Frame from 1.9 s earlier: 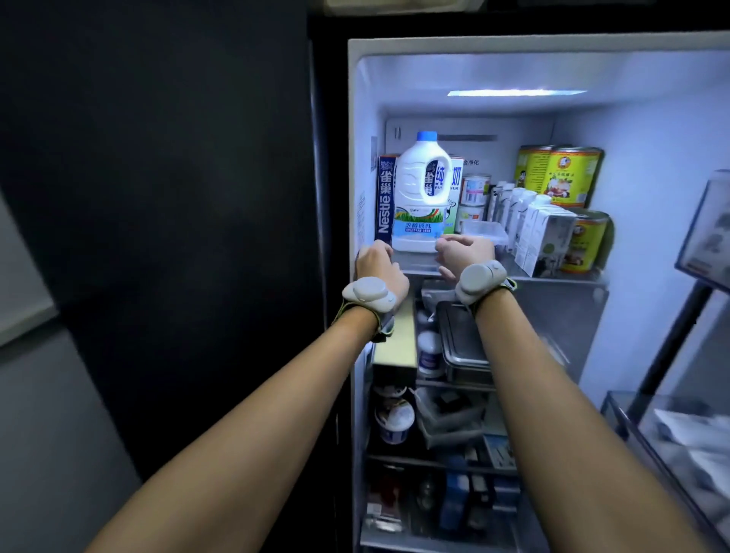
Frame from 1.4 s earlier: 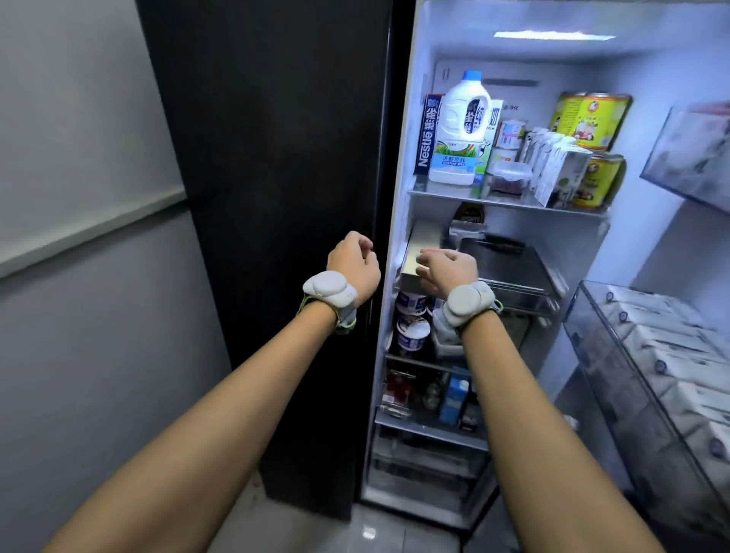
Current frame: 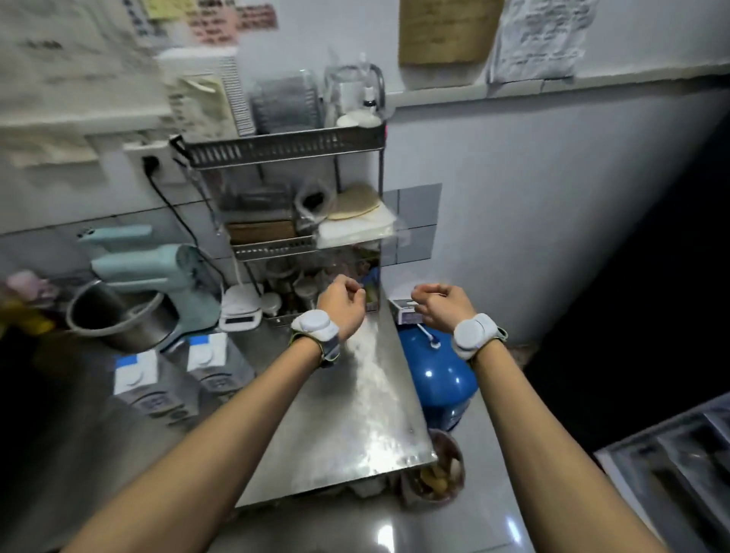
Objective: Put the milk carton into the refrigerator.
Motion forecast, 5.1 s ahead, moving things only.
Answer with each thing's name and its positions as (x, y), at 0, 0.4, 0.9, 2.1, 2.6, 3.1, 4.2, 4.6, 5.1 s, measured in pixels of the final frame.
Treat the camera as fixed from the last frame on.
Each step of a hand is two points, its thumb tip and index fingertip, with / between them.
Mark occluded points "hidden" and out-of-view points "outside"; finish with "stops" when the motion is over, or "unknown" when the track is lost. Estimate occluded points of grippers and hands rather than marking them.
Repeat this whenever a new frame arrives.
white and blue milk carton: (220, 365) (220, 365) (202, 364) (340, 334) (556, 338) outside outside outside outside
left hand: (350, 293)/(347, 294) (210, 356)/(210, 342) (188, 375)/(190, 359) (343, 359)/(348, 319) (556, 358)/(575, 316) outside outside outside outside
right hand: (399, 300)/(404, 296) (271, 346)/(282, 335) (210, 374)/(223, 337) (347, 336)/(362, 303) (591, 338)/(634, 303) outside outside outside outside

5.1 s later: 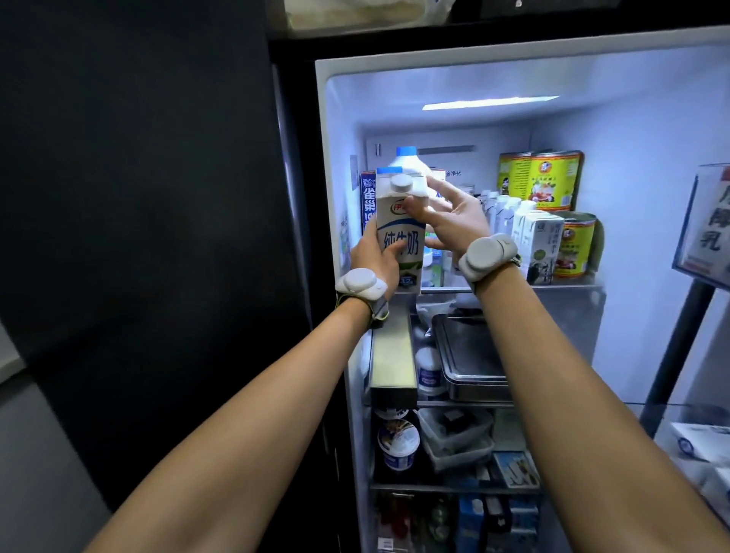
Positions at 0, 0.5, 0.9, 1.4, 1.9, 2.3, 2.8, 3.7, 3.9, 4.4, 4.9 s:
left hand: (399, 240)/(391, 224) (398, 266)/(378, 244) (393, 263)/(377, 246) (387, 267)/(378, 260) (363, 323)/(370, 320) (305, 437)/(311, 440) outside unknown
right hand: (407, 198)/(418, 178) (403, 194)/(412, 190) (401, 207)/(409, 190) (410, 228)/(406, 212) (424, 289)/(419, 270) (386, 415)/(367, 395) outside unknown

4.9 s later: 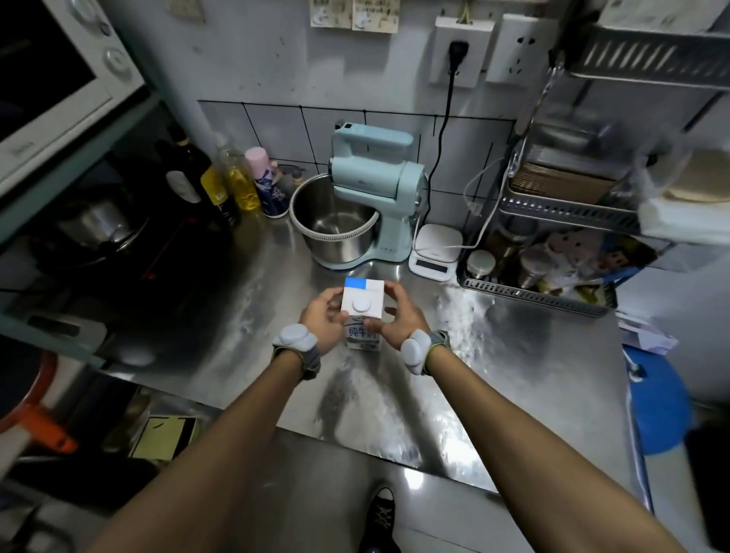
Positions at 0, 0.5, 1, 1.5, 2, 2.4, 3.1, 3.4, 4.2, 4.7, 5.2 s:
white and blue milk carton: (363, 314) (394, 327) (559, 374) outside outside hidden hidden hidden hidden hidden hidden
left hand: (341, 316)/(345, 293) (370, 318)/(373, 297) (538, 375)/(556, 338) outside outside unknown
right hand: (365, 325)/(382, 285) (397, 331)/(416, 300) (584, 383)/(615, 357) outside unknown

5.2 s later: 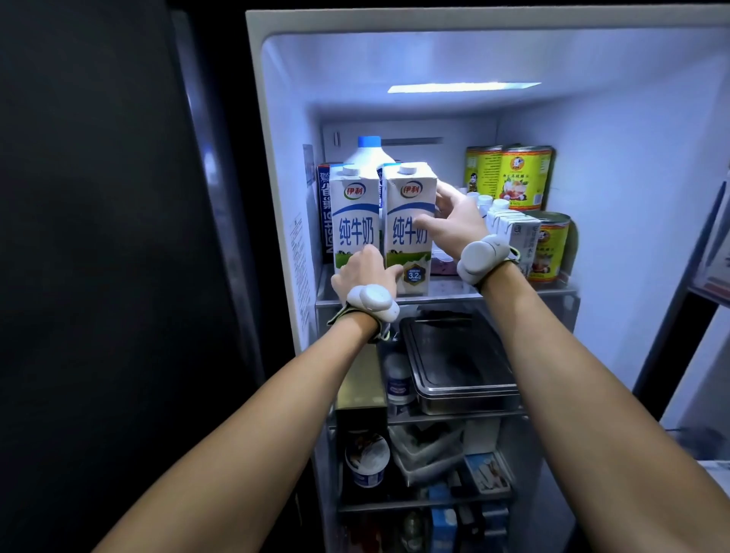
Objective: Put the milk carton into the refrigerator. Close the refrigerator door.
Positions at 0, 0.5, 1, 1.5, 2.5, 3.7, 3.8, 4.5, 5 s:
black right refrigerator door: (701, 371) (701, 371) (701, 371) (701, 371) (701, 371) outside outside outside (544, 472)
left hand: (403, 262)/(379, 264) (392, 264)/(376, 264) (332, 346)/(334, 339) outside unknown
right hand: (418, 222)/(418, 187) (421, 240)/(428, 210) (423, 336)/(415, 315) (399, 521)/(388, 496) unknown

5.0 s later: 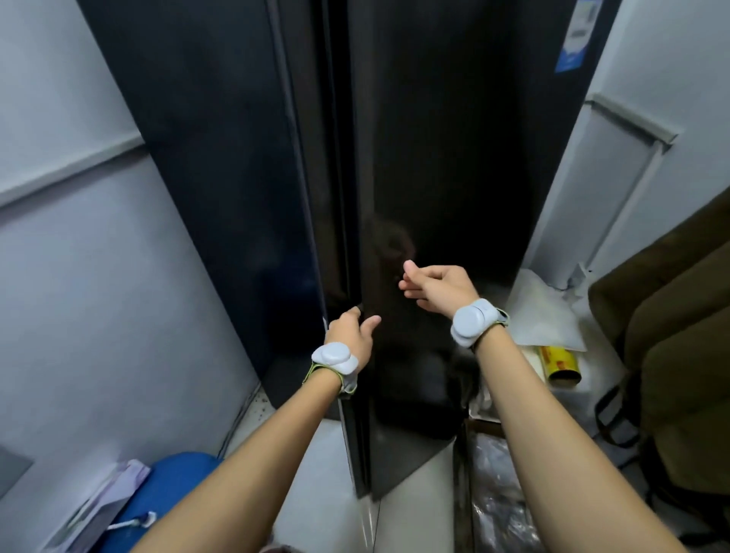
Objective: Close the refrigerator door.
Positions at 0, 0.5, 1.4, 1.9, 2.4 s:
black right refrigerator door: (451, 217) (444, 208) (433, 186) (432, 176) (430, 177)
left hand: (375, 315)/(363, 313) (346, 276)/(337, 281) (338, 233)/(333, 235) (340, 229)/(333, 233) (319, 229)/(319, 232)
right hand: (405, 263)/(400, 280) (374, 243)/(373, 261) (360, 209)/(358, 219) (362, 206)/(360, 218) (369, 214)/(365, 223)

